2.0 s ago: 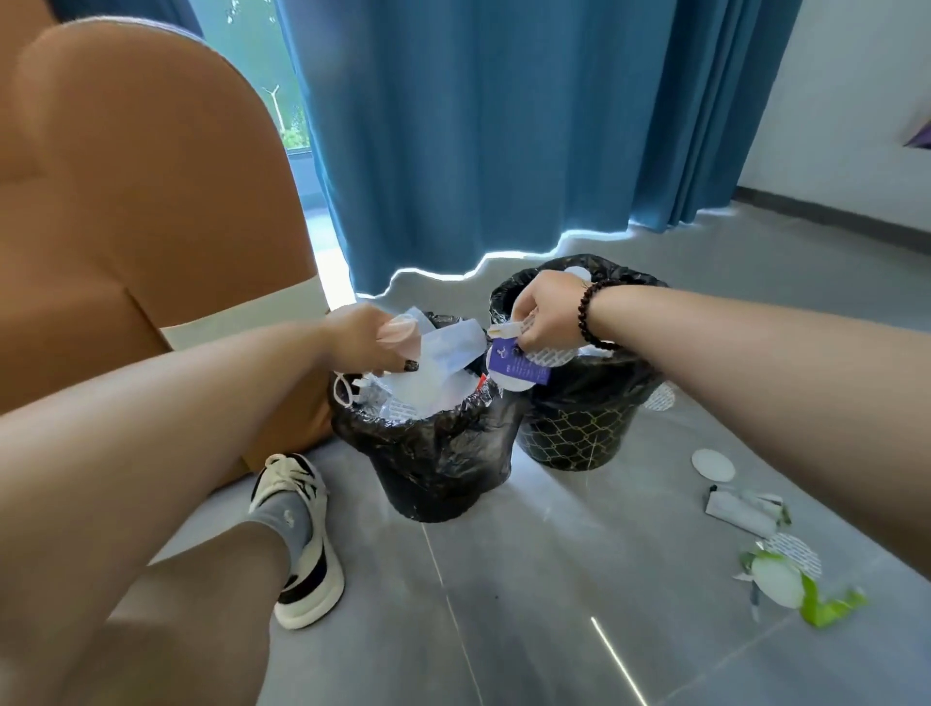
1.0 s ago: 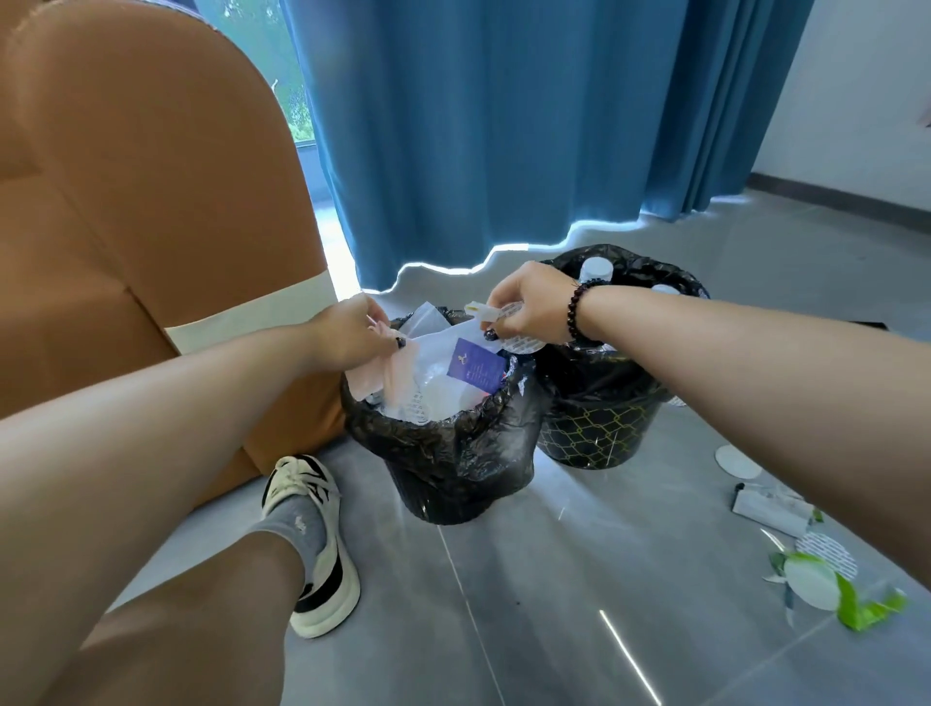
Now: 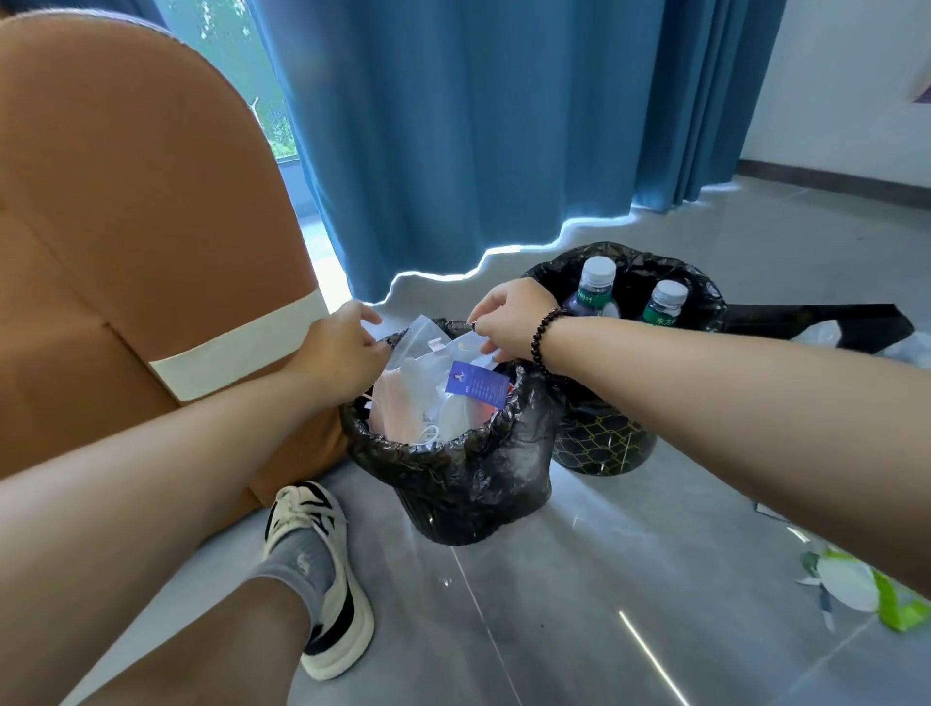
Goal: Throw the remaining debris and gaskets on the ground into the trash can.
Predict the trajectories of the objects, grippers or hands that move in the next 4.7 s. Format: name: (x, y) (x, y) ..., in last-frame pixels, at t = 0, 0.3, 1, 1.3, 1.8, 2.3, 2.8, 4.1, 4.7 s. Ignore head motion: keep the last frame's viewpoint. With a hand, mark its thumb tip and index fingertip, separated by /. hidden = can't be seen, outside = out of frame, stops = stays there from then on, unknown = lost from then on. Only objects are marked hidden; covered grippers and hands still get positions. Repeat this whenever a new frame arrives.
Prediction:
green plastic strip: (896, 609) (896, 609) (896, 609) (896, 609) (895, 611) (880, 605) (901, 662) hidden hidden
white round gasket: (848, 582) (848, 582) (848, 582) (848, 582) (848, 582) (848, 582) (848, 582) (859, 644) (867, 651)
printed round gasket: (859, 548) (859, 548) (859, 548) (859, 548) (859, 548) hidden hidden (882, 581) (905, 586)
thin blue and white wrapper scraps: (823, 598) (823, 598) (823, 598) (823, 598) (823, 598) (826, 589) (834, 591) (846, 599) (861, 622)
left hand: (386, 338)/(383, 319) (526, 353)/(547, 351) (832, 529)/(823, 470) (826, 554)/(832, 498) (875, 635)/(840, 618) (841, 597)/(805, 576) (825, 609)/(829, 610) (901, 667)/(849, 588) (897, 659)/(852, 612)
right hand: (486, 322)/(471, 328) (640, 342)/(622, 347) outside/(901, 561) (909, 586)/(865, 563) (930, 617)/(902, 606) (894, 589)/(849, 550) (879, 586)/(870, 576) (904, 607)/(865, 551) (892, 574)/(911, 558)

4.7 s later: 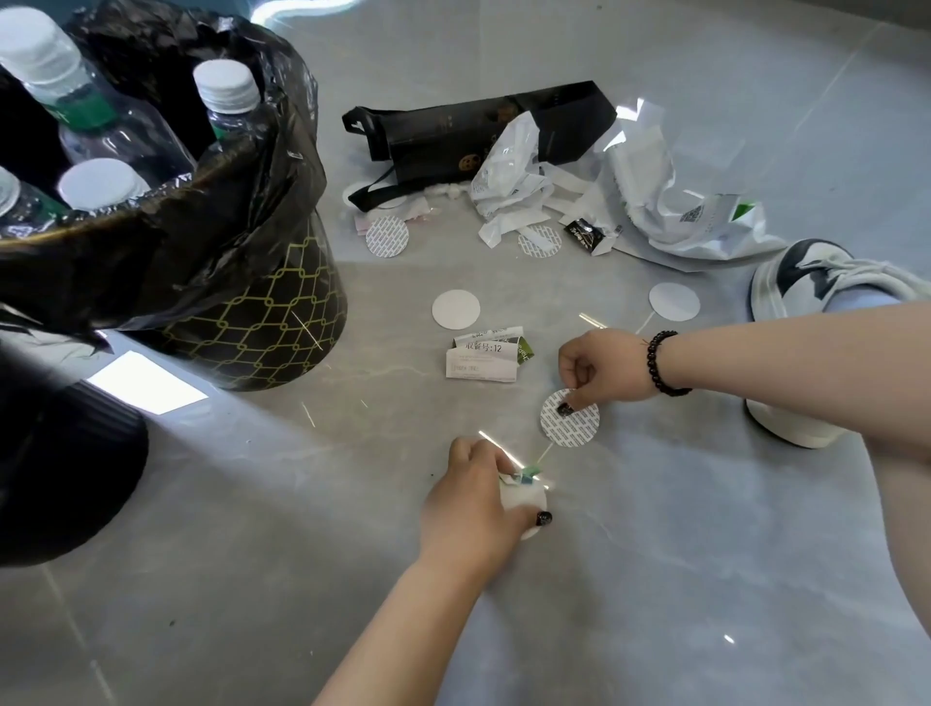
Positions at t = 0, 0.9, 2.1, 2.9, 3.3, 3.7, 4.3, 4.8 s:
white round gasket: (524, 504) (523, 458) (319, 454) outside outside outside outside hidden
printed round gasket: (569, 418) (674, 301) (477, 442) outside outside outside outside outside
thin blue and white wrapper scraps: (522, 475) (511, 465) (313, 417) hidden outside outside outside hidden
left hand: (545, 504)/(510, 471) (516, 461)/(522, 469) (331, 413)/(326, 441) outside outside outside outside outside
right hand: (561, 408)/(574, 388) (675, 308)/(693, 284) (490, 436)/(476, 411) outside outside outside outside (429, 334)/(419, 321)

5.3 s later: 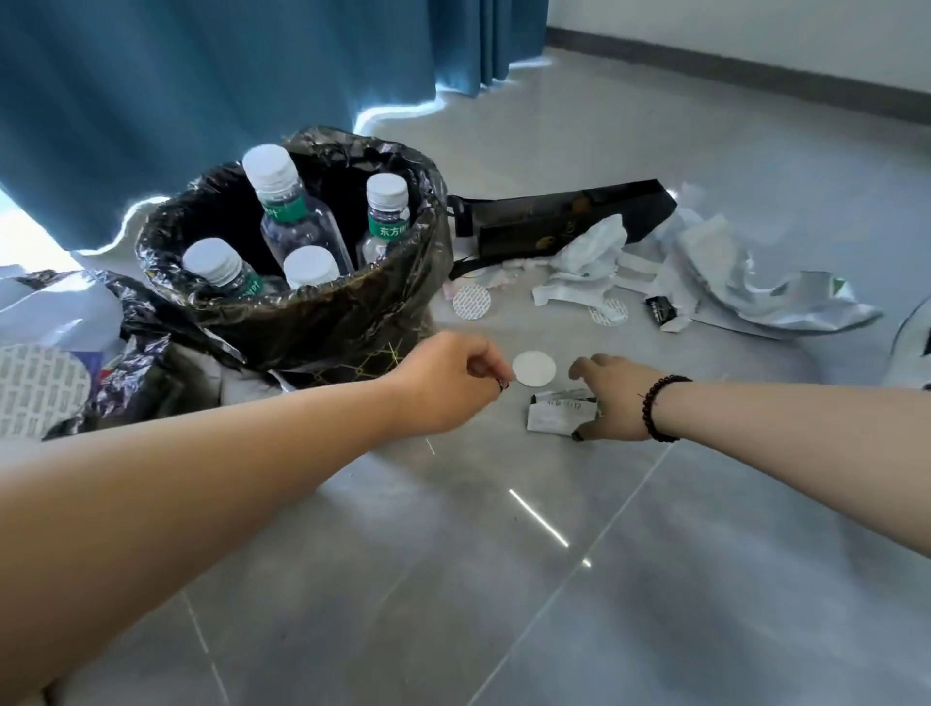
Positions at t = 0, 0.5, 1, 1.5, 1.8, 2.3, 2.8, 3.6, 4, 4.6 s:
white and green paper packets: (560, 413) (541, 420) (549, 409) (517, 401) (504, 394) (491, 430) (466, 425) (455, 424) (440, 420) (441, 420)
small black sachet: (660, 310) (660, 310) (648, 312) (635, 314) (501, 326) (479, 395) (442, 394) (426, 398) (413, 373) (431, 381)
white round gasket: (534, 368) (534, 368) (534, 368) (534, 368) (534, 368) (531, 368) (529, 368) (454, 391) (444, 387) (444, 388)
left hand: (493, 383)/(513, 381) (517, 413)/(493, 406) (530, 413)/(536, 404) (500, 410)/(475, 374) (479, 398)/(473, 355) (463, 406)/(464, 398) (430, 413)/(429, 410) (441, 397)/(427, 383) (432, 397)/(417, 385) (433, 398)/(417, 387)
right hand: (570, 433)/(570, 373) (559, 419)/(558, 404) (634, 337)/(628, 288) (647, 325)/(632, 321) (519, 337)/(511, 310) (495, 382)/(484, 375) (517, 384)/(527, 349) (458, 342)/(464, 350) (468, 303)/(488, 281) (452, 313)/(487, 291)

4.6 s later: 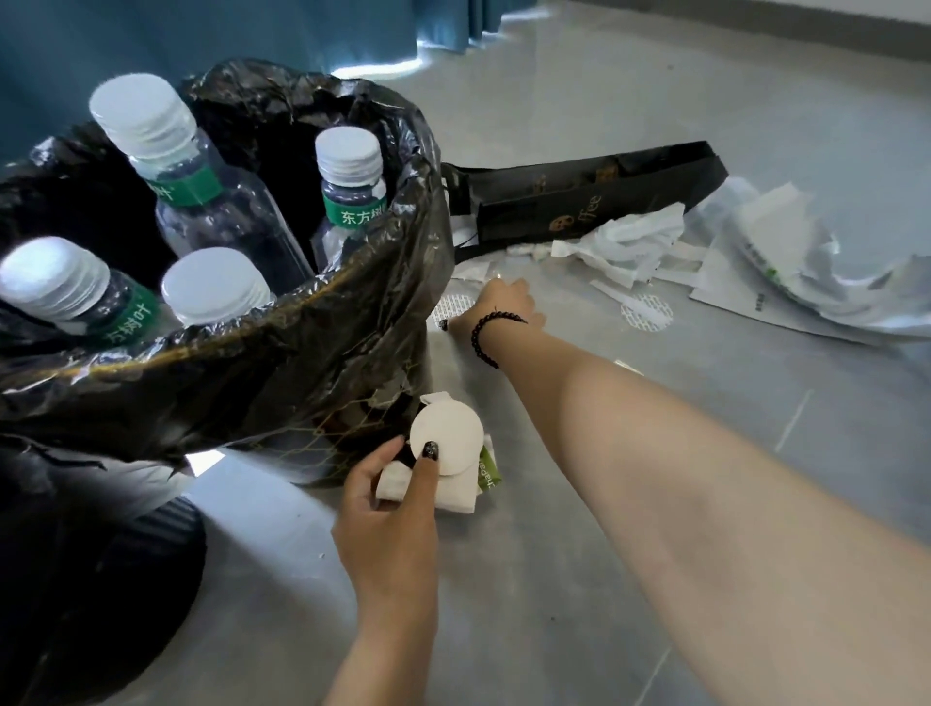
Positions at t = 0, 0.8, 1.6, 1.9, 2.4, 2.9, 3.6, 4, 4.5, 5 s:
white and green paper packets: (444, 486) (497, 493) (506, 514) outside hidden hidden hidden hidden hidden hidden
small black sachet: (426, 430) (460, 446) hidden hidden hidden hidden hidden hidden hidden hidden
white round gasket: (447, 435) (497, 439) (513, 441) (665, 690) hidden hidden hidden hidden hidden hidden
printed round gasket: (452, 310) hidden (688, 308) (867, 165) hidden hidden outside outside hidden hidden
printed round gasket: (647, 311) (642, 312) (614, 327) (655, 240) hidden hidden outside outside outside outside
left hand: (431, 450)/(408, 437) (480, 453)/(456, 434) (476, 463)/(447, 430) (554, 647)/(533, 597) unknown
right hand: (450, 318)/(491, 288) (633, 322)/(673, 312) (636, 330)/(652, 325) (722, 238)/(727, 214) unknown

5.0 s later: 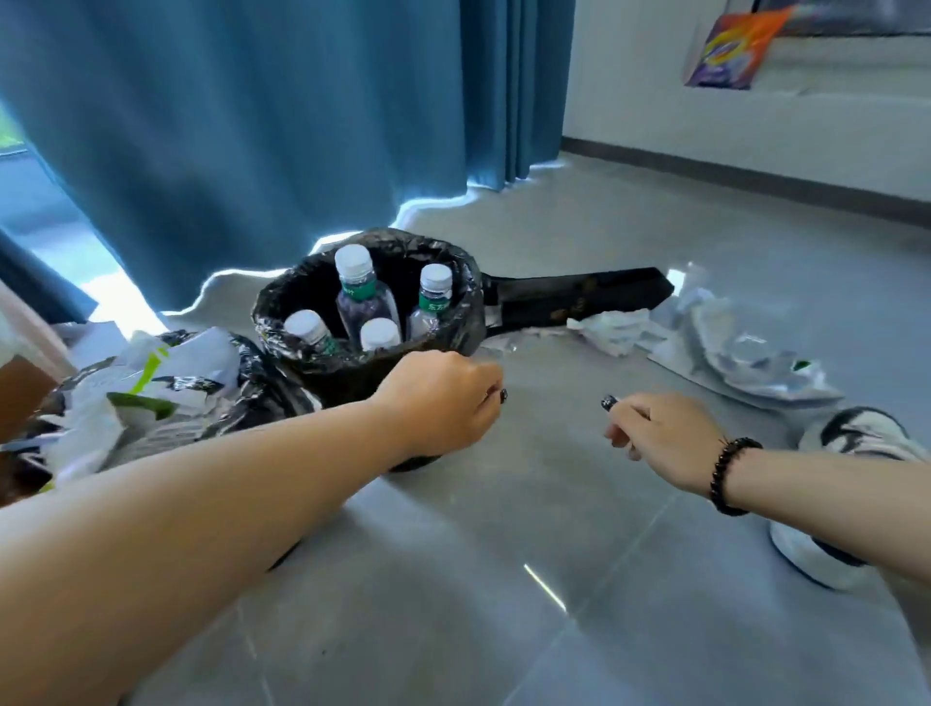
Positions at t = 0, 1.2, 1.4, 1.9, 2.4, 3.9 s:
white bag with receipt: (735, 357) (691, 335) (672, 349) (566, 380) (201, 543) (212, 478)
left hand: (498, 385)/(485, 389) (588, 421)/(600, 410) (587, 406)/(591, 390) (447, 384)/(423, 349) (220, 640)/(181, 296) (192, 361)/(304, 402)
right hand: (610, 400)/(608, 442) (736, 380)/(724, 356) (659, 383)/(677, 342) (542, 329)/(523, 341) (247, 385)/(261, 406) (313, 422)/(309, 274)

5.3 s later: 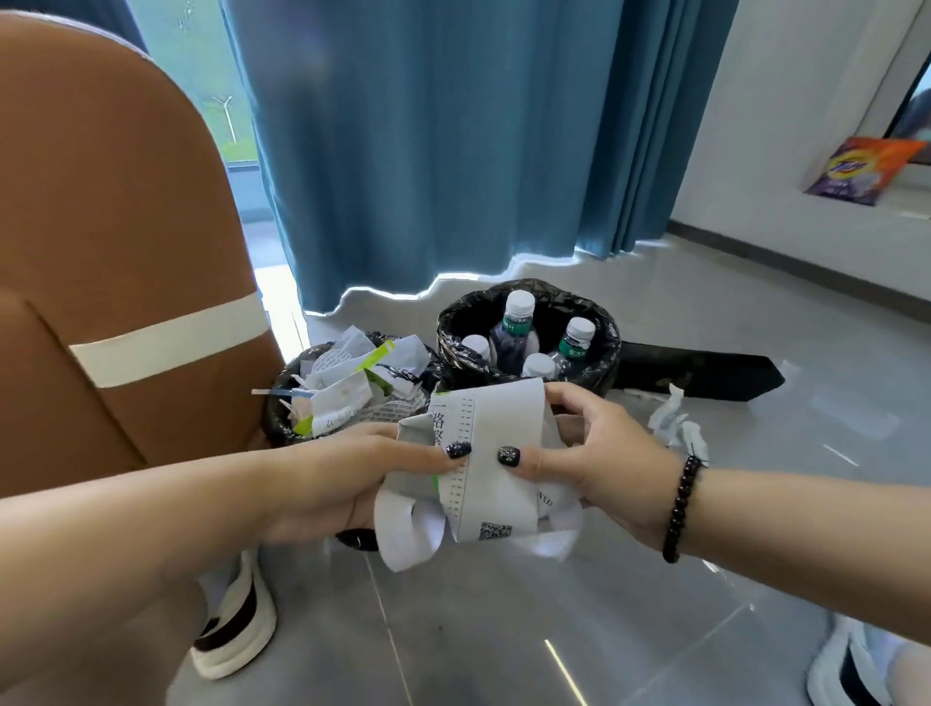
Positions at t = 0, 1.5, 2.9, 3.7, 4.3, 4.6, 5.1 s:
white bag with receipt: (480, 466) (351, 397) hidden hidden hidden hidden hidden
crumpled white plastic wrapper: (673, 422) hidden (693, 429) (668, 455) (665, 485) stops
clear pink wrapper: (627, 390) (627, 390) (627, 390) (605, 394) (582, 412) (590, 436) hidden
small white wrapper scrap: hidden hidden (659, 392) (659, 392) (659, 392) (640, 392) (628, 412)
left hand: (459, 474)/(475, 469) (324, 391)/(316, 406) (631, 436)/(602, 403) (612, 426)/(605, 398) (605, 441)/(612, 441) (602, 452)/(605, 467) (618, 420)/(627, 419)
right hand: (503, 465)/(508, 402) (366, 371)/(353, 369) (669, 422)/(668, 385) (651, 467)/(641, 443) (657, 425)/(649, 415) (624, 411)/(640, 392) (655, 418)/(656, 410)

